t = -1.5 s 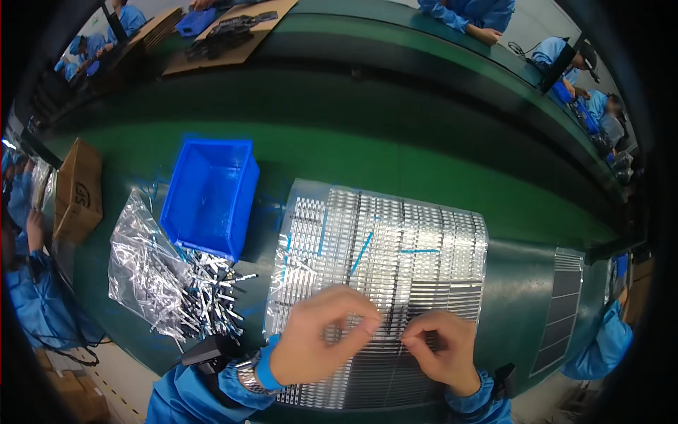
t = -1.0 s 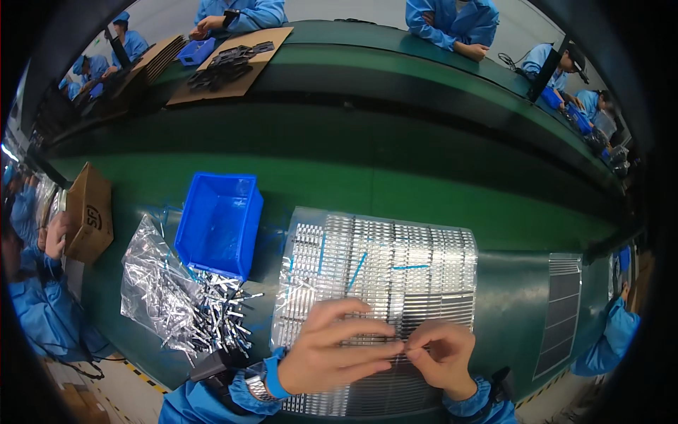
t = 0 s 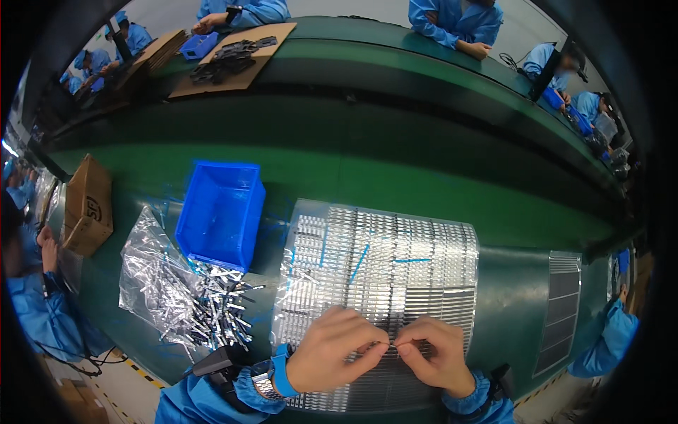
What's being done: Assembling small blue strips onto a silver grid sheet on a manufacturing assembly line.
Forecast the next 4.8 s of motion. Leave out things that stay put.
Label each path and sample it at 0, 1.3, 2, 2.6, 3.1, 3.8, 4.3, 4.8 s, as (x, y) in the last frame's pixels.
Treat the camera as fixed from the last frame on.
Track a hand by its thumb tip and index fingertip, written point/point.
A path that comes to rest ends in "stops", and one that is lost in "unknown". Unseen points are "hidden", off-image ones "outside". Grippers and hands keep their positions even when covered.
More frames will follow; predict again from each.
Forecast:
thin silver strip: (392, 342) hidden (389, 339) (401, 326) (380, 352) stops
left hand: (384, 348)/(383, 343) (383, 360)/(382, 356) (371, 342)/(370, 342) (217, 234)/(213, 222) (345, 372)/(350, 357) (343, 367)/(355, 358) (343, 367)/(354, 358) (344, 366)/(365, 353)
right hand: (397, 346)/(399, 338) (395, 343)/(396, 335) (399, 338)/(405, 336) (425, 327)/(431, 326) (406, 357)/(408, 351) stops

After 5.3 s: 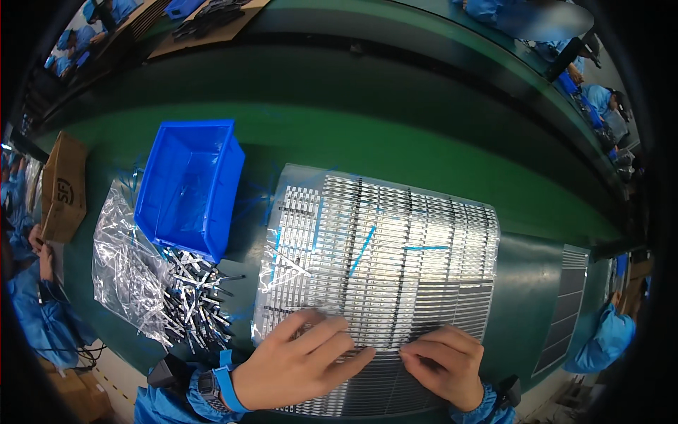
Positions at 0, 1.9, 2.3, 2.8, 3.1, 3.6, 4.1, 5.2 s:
thin silver strip: hidden hidden hidden hidden hidden (403, 356) (404, 349) (388, 348)
left hand: (341, 369)/(366, 352) (326, 307)/(324, 306) (399, 344)/(400, 331) (410, 337)/(407, 327) (390, 341)/(388, 335) (391, 361)/(391, 355) (383, 366)/(383, 364) (249, 327)/(259, 304)
right hand: (404, 356)/(407, 349) (407, 348)/(415, 340) (412, 331)/(406, 327) (421, 314)/(420, 306) (405, 327)/(406, 326) (404, 348)/(405, 340) (401, 347)/(403, 337) (417, 347)/(421, 345)

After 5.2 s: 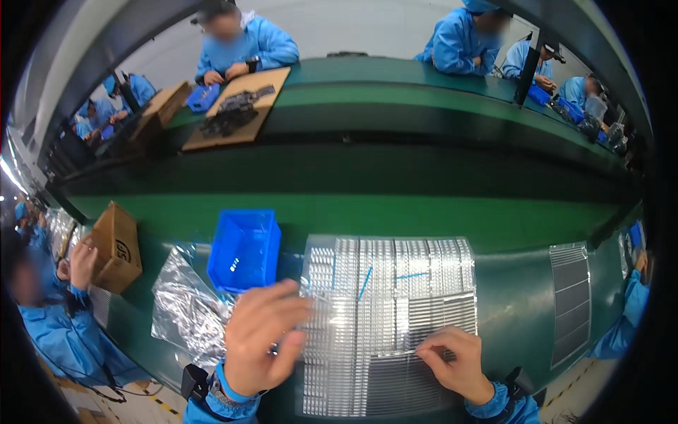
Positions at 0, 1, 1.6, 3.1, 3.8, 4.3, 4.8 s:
left hand: (295, 320)/(300, 309) (360, 375)/(363, 364) (362, 374)/(364, 364) (365, 377)/(382, 363) (374, 386)/(391, 361) (343, 335)/(345, 325) (312, 291)/(313, 290)
right hand: (419, 350)/(422, 348) (414, 364)/(419, 360) (414, 362)/(418, 359) (411, 363)/(412, 356) (411, 355)/(418, 348) (409, 350)/(418, 343) (402, 352)/(412, 344)

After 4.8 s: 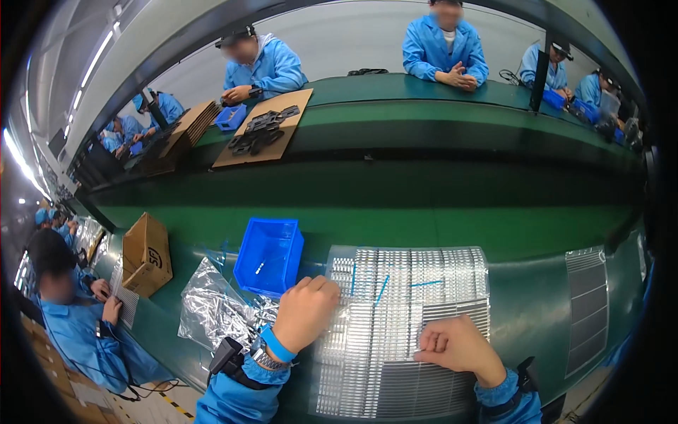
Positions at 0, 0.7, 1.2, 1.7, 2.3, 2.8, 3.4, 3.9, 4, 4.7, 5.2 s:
left hand: (333, 298)/(333, 297) (391, 363)/(391, 352) (396, 358)/(396, 349) (395, 357)/(393, 350) (398, 368)/(400, 361) (388, 359)/(389, 355) (376, 351)/(373, 349) (282, 298)/(286, 278) (311, 316)/(318, 299) (369, 384)/(378, 372) (369, 383)/(379, 371)
right hand: (416, 358)/(426, 350) (403, 360)/(406, 353) (404, 361)/(406, 353) (408, 357)/(407, 351) (411, 354)/(413, 350) (414, 352)/(415, 341) (428, 343)/(431, 340) (435, 342)/(438, 339) (436, 348)/(438, 345) (432, 375)/(430, 367) (432, 373)/(430, 367)

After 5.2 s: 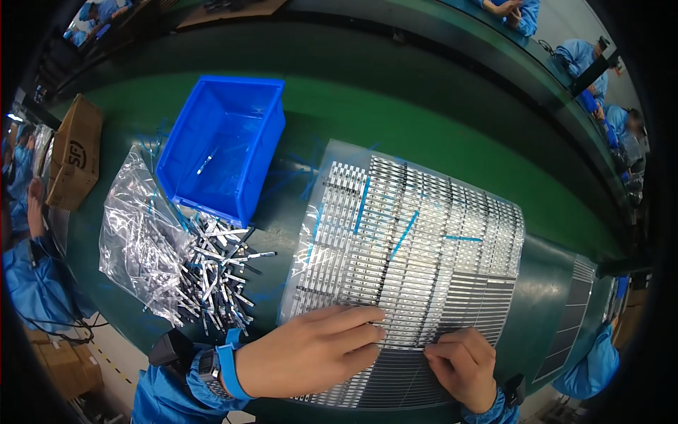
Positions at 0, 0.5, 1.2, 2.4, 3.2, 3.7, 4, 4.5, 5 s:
left hand: (355, 366)/(372, 352) (355, 366)/(380, 352) (356, 364)/(385, 351) (365, 368)/(401, 349) (366, 367)/(395, 352) (362, 364)/(396, 346) (373, 361)/(402, 346) (219, 240)/(216, 231) (230, 264)/(233, 264)
right hand: (428, 354)/(432, 351) (427, 354)/(430, 350) (423, 355)/(429, 348) (419, 353)/(423, 347) (423, 348)/(429, 341) (415, 344)/(428, 333) (416, 344)/(432, 335) (423, 339)/(433, 334) (420, 353)/(431, 339)

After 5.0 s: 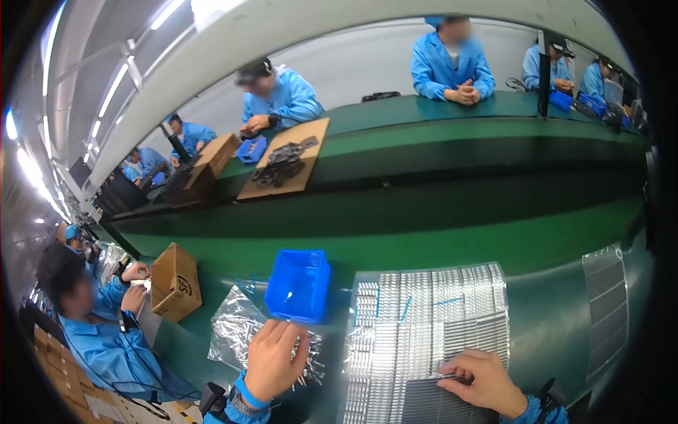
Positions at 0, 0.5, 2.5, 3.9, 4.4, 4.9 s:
thin silver strip: hidden (419, 371) (422, 373) (421, 371) (425, 356) (428, 357)
left hand: (305, 340)/(307, 338) (408, 374)/(413, 366) (416, 375)/(413, 372) (407, 378)/(404, 377) (374, 357)/(370, 359) (300, 323)/(300, 316)
right hand: (438, 382)/(445, 371) (421, 377)/(424, 371) (428, 371)/(429, 368) (429, 372)/(432, 364) (441, 355)/(445, 351) (444, 359)/(448, 356)

